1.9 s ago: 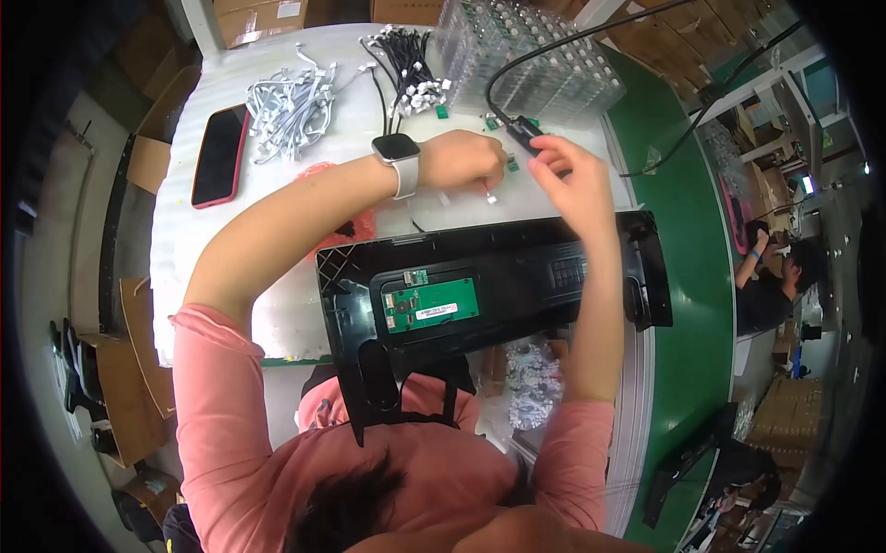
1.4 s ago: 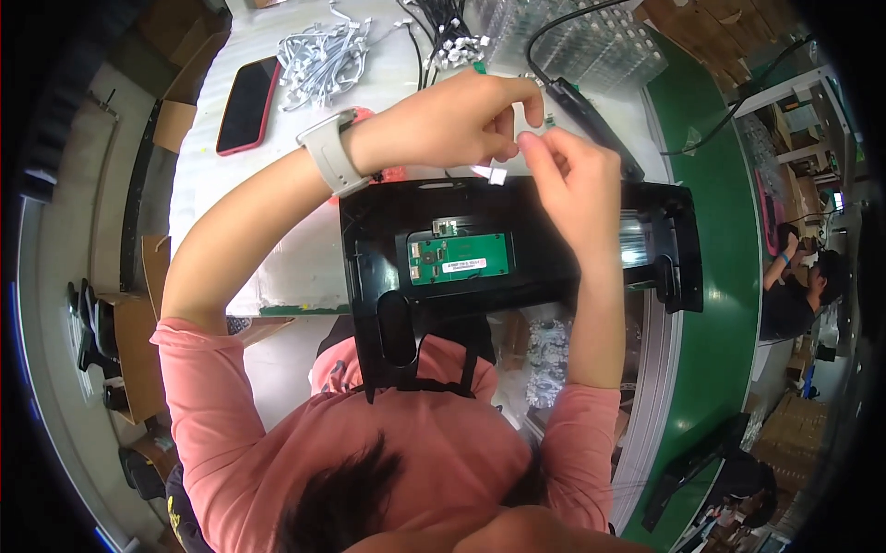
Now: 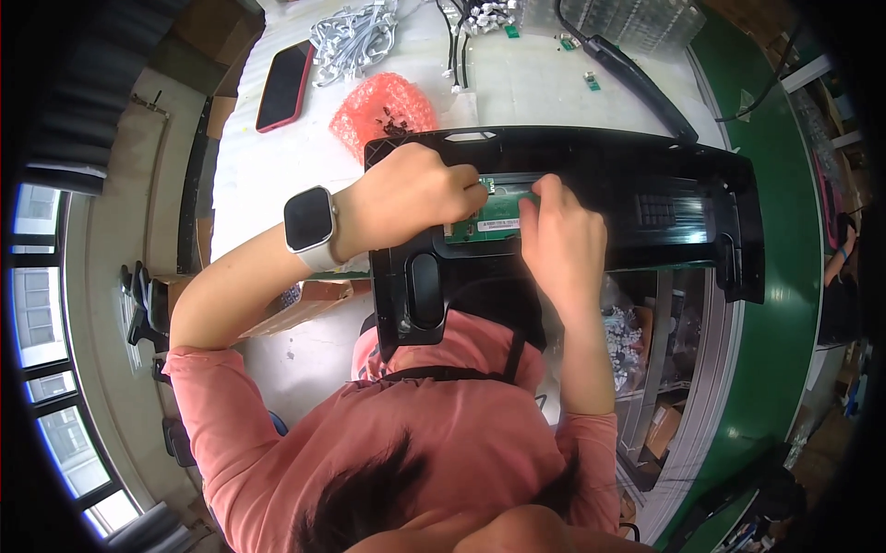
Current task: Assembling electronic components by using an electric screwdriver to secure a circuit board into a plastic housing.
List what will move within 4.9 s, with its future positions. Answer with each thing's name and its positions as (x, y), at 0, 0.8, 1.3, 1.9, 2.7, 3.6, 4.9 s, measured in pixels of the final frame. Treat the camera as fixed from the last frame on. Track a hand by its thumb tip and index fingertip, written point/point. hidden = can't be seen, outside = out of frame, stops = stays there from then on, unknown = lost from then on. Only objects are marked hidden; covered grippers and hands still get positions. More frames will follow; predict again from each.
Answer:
black plastic housing with circuit board: (561, 200) (558, 205) (558, 205) (541, 202) (545, 198) (537, 201) (546, 208)
short white cable: hidden (449, 217) (485, 191) (466, 184) (458, 187) (455, 182) (448, 182)
left hand: (448, 211)/(462, 197) (448, 208)/(467, 197) (463, 172)/(465, 159) (443, 114)/(439, 116) (460, 142)/(463, 131) (445, 136)/(449, 130) (397, 137)/(393, 116)
right hand: (530, 201)/(542, 196) (478, 231)/(482, 223) (494, 202)/(499, 189) (492, 181)/(480, 167) (524, 228)/(524, 222) (550, 369)/(574, 368) (797, 261)/(816, 268)

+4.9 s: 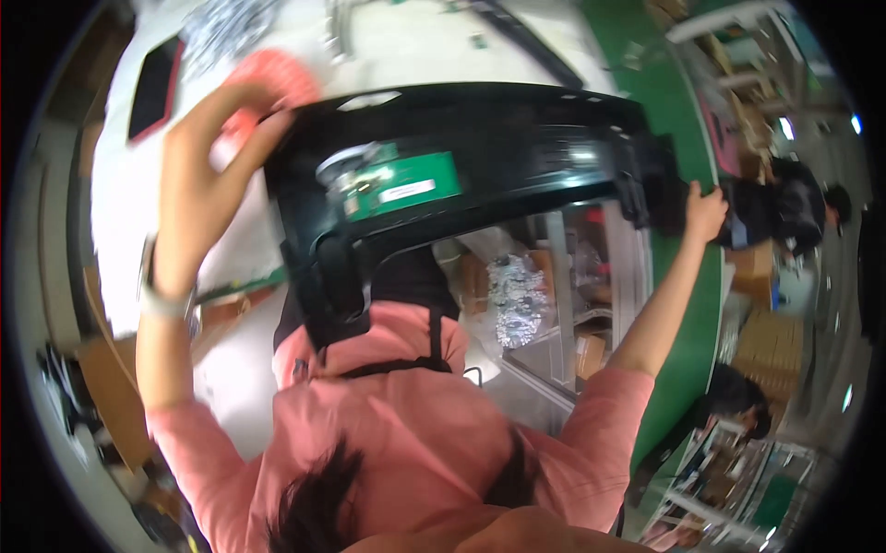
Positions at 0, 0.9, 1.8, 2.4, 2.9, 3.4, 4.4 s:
black electric screwdriver: (529, 41) (529, 41) (529, 41) (522, 48) (659, 48) (644, 117) (649, 180)
black plastic housing with circuit board: (464, 166) (713, 220) (715, 244) stops
black plastic housing with circuit board: (673, 200) (723, 362) (465, 208) (463, 170) stops
short white cable: (339, 162) (665, 178) hidden hidden hidden hidden hidden
left hand: (277, 122)/(271, 100) (681, 191)/(644, 150) (266, 113)/(266, 104) (267, 101)/(264, 95) (373, 108)/(379, 109) (415, 161)/(420, 158) (457, 43)/(489, 15)
right hand: (690, 181)/(711, 185) (687, 366)/(695, 355) (591, 165)/(581, 144) (515, 53)/(516, 25) (716, 70)/(702, 1) (748, 141)/(720, 62) (725, 187)/(707, 135)

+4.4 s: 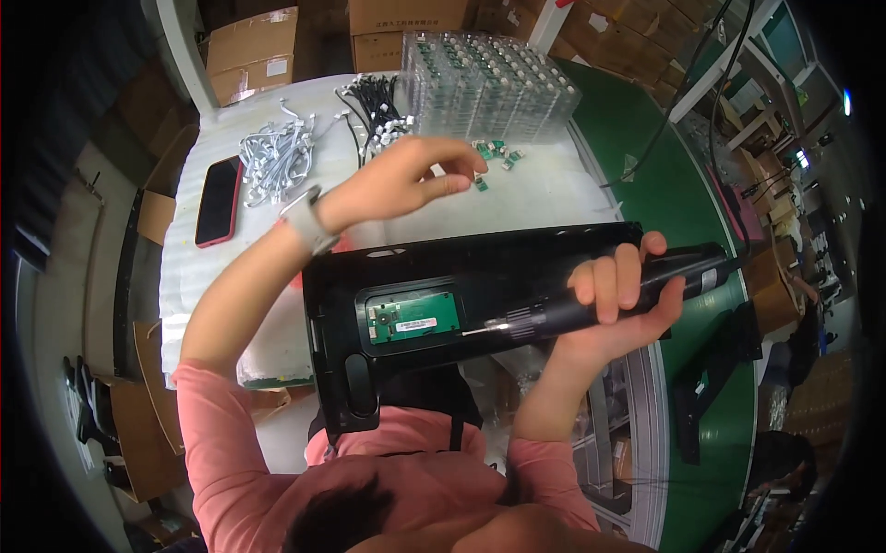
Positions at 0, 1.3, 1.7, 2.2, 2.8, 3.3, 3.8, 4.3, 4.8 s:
black electric screwdriver: (609, 297) (635, 373) (573, 336) (467, 243) (437, 236) (404, 222) (471, 235) (523, 193) (514, 182)
small green circuit board: (480, 182) (396, 175) (396, 274) (402, 294) stops
left hand: (455, 195)/(479, 164) (389, 181)/(388, 176) (381, 265)/(383, 260) (390, 282)/(396, 278) (392, 282)/(400, 272) (397, 287)/(416, 273) (391, 278)/(409, 275) (342, 142)/(338, 140) (313, 153)/(308, 145)
right hand: (685, 284)/(658, 242) (629, 373)/(623, 332) (633, 347)/(595, 273) (485, 249)/(446, 181) (418, 259)/(406, 193) (373, 274)/(380, 213) (453, 276)/(438, 180) (511, 212)/(511, 183) (509, 201)/(510, 176)

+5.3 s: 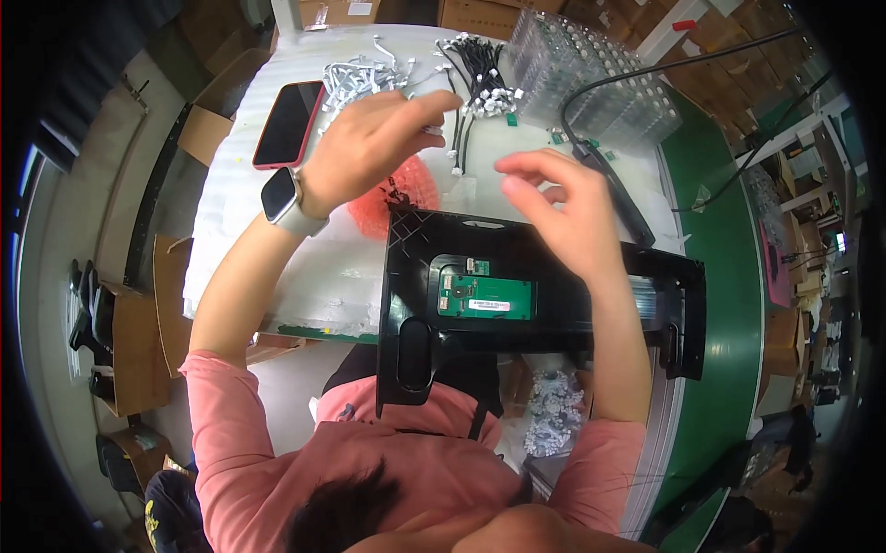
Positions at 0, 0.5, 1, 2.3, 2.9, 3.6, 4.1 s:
short white cable: (432, 131) (489, 213) hidden (434, 232) (486, 241) (476, 264) (463, 264)
left hand: (432, 138)/(445, 99) (474, 191)/(520, 161) (476, 192)/(517, 179) (426, 291)/(426, 280) (445, 304)/(447, 289) (474, 236)/(467, 219) (475, 227)/(467, 214)
right hand: (509, 188)/(504, 172) (483, 184)/(484, 177) (503, 199)/(507, 202) (514, 285)/(527, 279) (485, 251)/(477, 237) (510, 269)/(511, 261) (484, 262)/(485, 256)

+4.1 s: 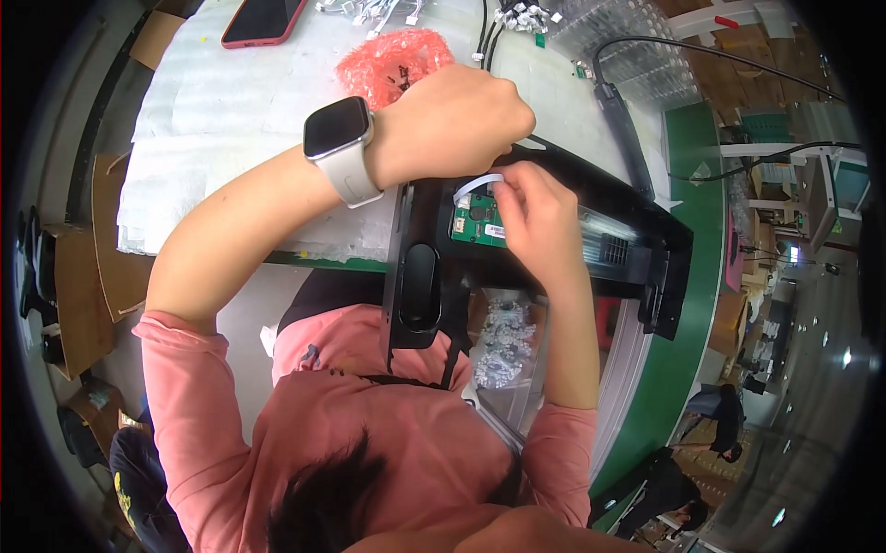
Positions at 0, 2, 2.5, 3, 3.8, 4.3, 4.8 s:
black plastic housing with circuit board: (543, 228) hidden (554, 233) (538, 197) (698, 388) (694, 385) (683, 388)
short white cable: (476, 182) hidden (626, 348) (455, 153) (651, 385) (689, 449) (697, 466)
right hand: (501, 184)/(503, 177) (523, 274)/(523, 264) (528, 268)/(527, 259) (663, 407)/(661, 405) (610, 491)/(609, 496) (618, 465)/(619, 469) (610, 514)/(615, 519)

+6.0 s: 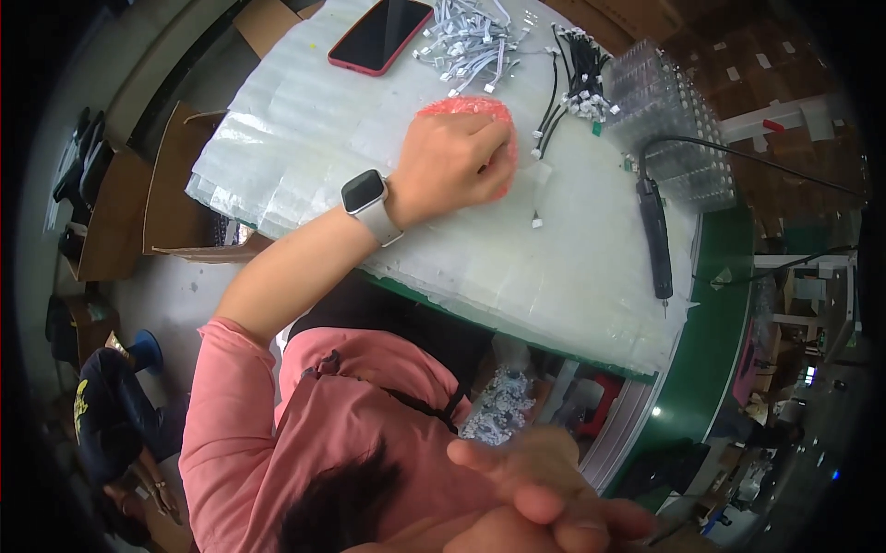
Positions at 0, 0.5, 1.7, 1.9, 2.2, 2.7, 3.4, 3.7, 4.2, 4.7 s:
phone in red case: (379, 35) (379, 35) (379, 35) (379, 35) (379, 35) (394, 26) (389, 40) (398, 11) (537, 179) (544, 188)
black cable with white connectors: (537, 194) (545, 186) (544, 165) (551, 175) (549, 178) (540, 156) (568, 125) (572, 126) (581, 110) (581, 110)
left hand: (502, 151)/(502, 148) (455, 107)/(446, 106) (580, 517)/(591, 511) (588, 539)/(601, 536) (629, 518)/(646, 511) (422, 50)/(410, 5) (401, 58)/(375, 15) (402, 11)/(403, 7) (549, 164)/(553, 188) (556, 197)/(531, 136)
right hand: (639, 536)/(652, 493) (550, 225)/(554, 207) (550, 212)/(551, 195) (554, 214)/(556, 198) (553, 220)/(556, 204) (543, 213)/(554, 201) (574, 164)/(582, 160) (581, 162)/(590, 154) (599, 188)/(589, 158) (584, 187)/(578, 153)

